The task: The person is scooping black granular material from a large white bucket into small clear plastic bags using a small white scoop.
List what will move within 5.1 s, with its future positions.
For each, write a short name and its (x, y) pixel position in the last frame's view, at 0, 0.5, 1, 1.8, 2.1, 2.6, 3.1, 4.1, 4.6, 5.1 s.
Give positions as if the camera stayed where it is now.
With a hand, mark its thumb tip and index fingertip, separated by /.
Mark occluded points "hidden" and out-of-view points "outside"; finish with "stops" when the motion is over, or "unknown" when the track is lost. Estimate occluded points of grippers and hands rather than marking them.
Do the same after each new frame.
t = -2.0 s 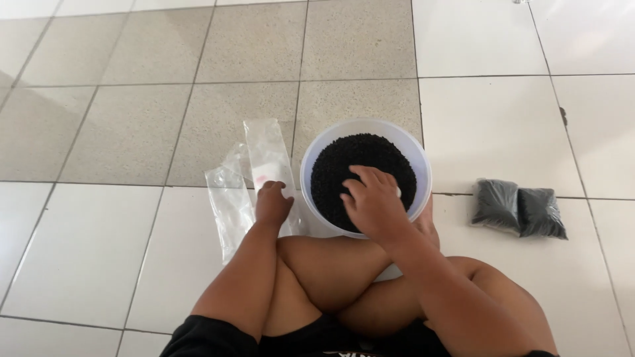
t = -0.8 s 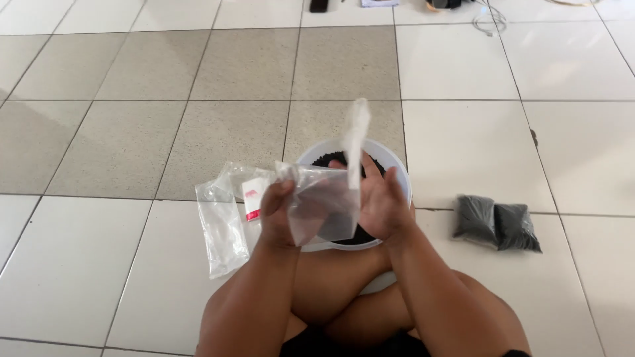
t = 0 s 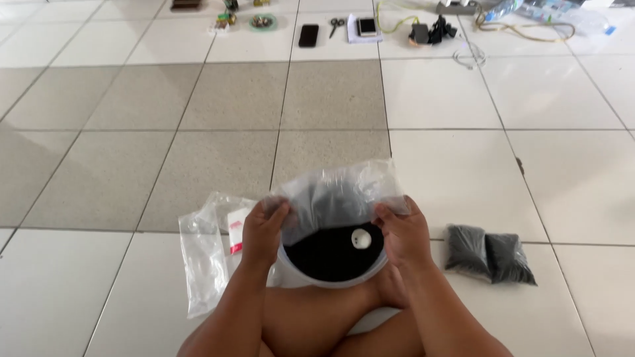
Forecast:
clear plastic bag: (335, 198) (323, 206) (317, 206) (323, 210) (324, 214) (331, 226) (335, 212) (333, 220) (326, 218) (337, 226)
left hand: (285, 205)/(286, 204) (337, 227)/(324, 212) (321, 220)/(320, 225) (321, 222)/(314, 236) (317, 216)/(306, 233) (327, 234)/(325, 222) (328, 229)/(319, 211) (323, 219)/(325, 213) (338, 233)/(332, 226) (330, 222)/(329, 221)
right hand: (378, 205)/(388, 207) (343, 231)/(344, 232) (344, 225)/(348, 227) (359, 223)/(358, 221) (348, 225)/(342, 225) (338, 235)/(348, 219) (330, 242)/(344, 219) (354, 237)/(352, 214) (345, 227)/(353, 221) (357, 221)/(363, 218)

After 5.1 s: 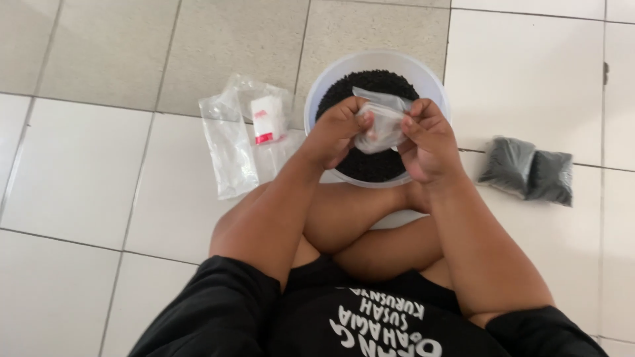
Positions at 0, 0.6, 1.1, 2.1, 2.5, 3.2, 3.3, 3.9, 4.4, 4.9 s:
clear plastic bag: (381, 121) (391, 98) (385, 106) (376, 104) (368, 104) (374, 114) (379, 115) (381, 132) (378, 121) (375, 125)
left hand: (375, 116)/(373, 115) (374, 113)/(376, 105) (373, 111)/(373, 117) (371, 117)/(377, 110) (353, 105)/(359, 107) (359, 123)/(369, 106) (360, 126)/(377, 113) (382, 186)/(392, 99) (384, 157)/(380, 92) (381, 157)/(378, 93)
right hand: (405, 118)/(413, 115) (380, 124)/(401, 120) (409, 121)/(407, 108) (386, 123)/(385, 108) (379, 130)/(372, 127) (389, 129)/(389, 103) (396, 124)/(387, 116) (397, 126)/(397, 128) (394, 128)/(383, 116) (390, 122)/(382, 127)

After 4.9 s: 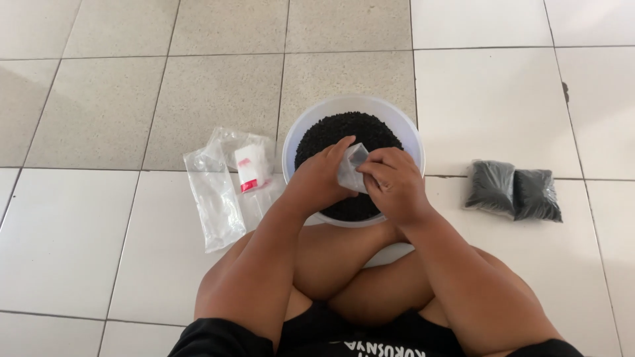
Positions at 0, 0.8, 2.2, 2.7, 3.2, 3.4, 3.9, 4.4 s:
clear plastic bag: (352, 168) (354, 175) (344, 156) (342, 154) (339, 147) stops
small white scoop: hidden hidden hidden (372, 196) (366, 174) (372, 174) (366, 173) (357, 171)
left hand: (363, 197)/(351, 137) (350, 195)/(358, 148) (353, 172)/(336, 142) (353, 168)/(334, 139) (348, 162)/(325, 134) (348, 161)/(325, 131) (346, 163)/(324, 135) (343, 166)/(324, 130)
right hand: (365, 164)/(358, 170) (365, 172)/(368, 182) (383, 176)/(384, 183) (383, 173)/(384, 192) (372, 169)/(376, 171) (375, 178)/(385, 174) (374, 180)/(380, 170) (370, 177)/(369, 176)

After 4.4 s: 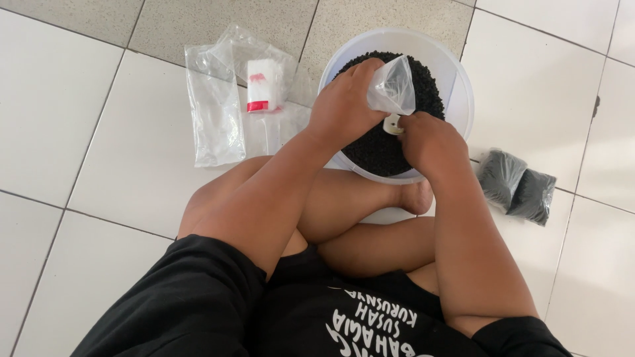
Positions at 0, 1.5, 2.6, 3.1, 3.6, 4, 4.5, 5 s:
clear plastic bag: (393, 87) (394, 89) (397, 90) (391, 95) (395, 97) (385, 99) (388, 94) (389, 97)
small white scoop: (393, 124) (388, 133) (391, 124) (393, 140) (431, 85) (401, 86) (419, 78) (405, 126)
left hand: (386, 114)/(379, 65) (386, 116)/(381, 67) (385, 103)/(391, 62) (382, 107)/(388, 66) (384, 120)/(388, 75) stops
right hand: (407, 134)/(402, 133) (399, 133)/(384, 129) (387, 129)/(396, 117) (391, 139)/(393, 129) (438, 90)/(448, 74) (404, 97)/(414, 78) (423, 97)/(429, 82) (412, 125)/(408, 127)

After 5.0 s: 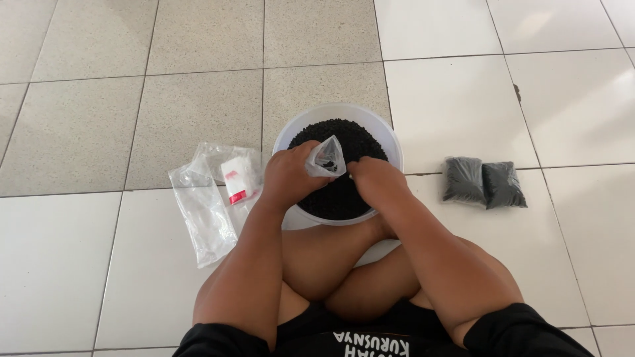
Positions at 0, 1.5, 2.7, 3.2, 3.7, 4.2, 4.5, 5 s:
small white scoop: (351, 174) (336, 150) (347, 187) (346, 189) (354, 171) (359, 147) (352, 144) (338, 148)
right hand: (355, 171)/(355, 173) (346, 157)/(349, 145) (349, 189)/(357, 196) (348, 191)/(357, 196) (359, 168)/(356, 160) (370, 147)/(370, 139) (361, 148)/(367, 139) (343, 157)/(352, 151)

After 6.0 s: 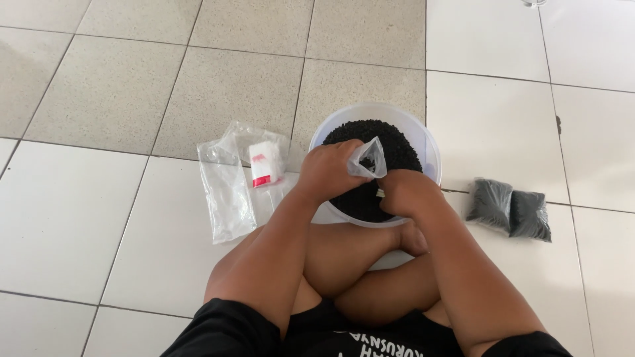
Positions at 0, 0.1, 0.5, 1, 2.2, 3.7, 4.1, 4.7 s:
small white scoop: (381, 192) (382, 193) (379, 198) (393, 158) (381, 156) (378, 196) (376, 197) (390, 159)
right hand: (384, 200)/(387, 198) (384, 201)/(387, 197) (382, 200)/(382, 198) (398, 159)/(397, 151) (387, 162)/(395, 155) (376, 203)/(376, 191) (377, 205)/(375, 197) (394, 156)/(393, 154)

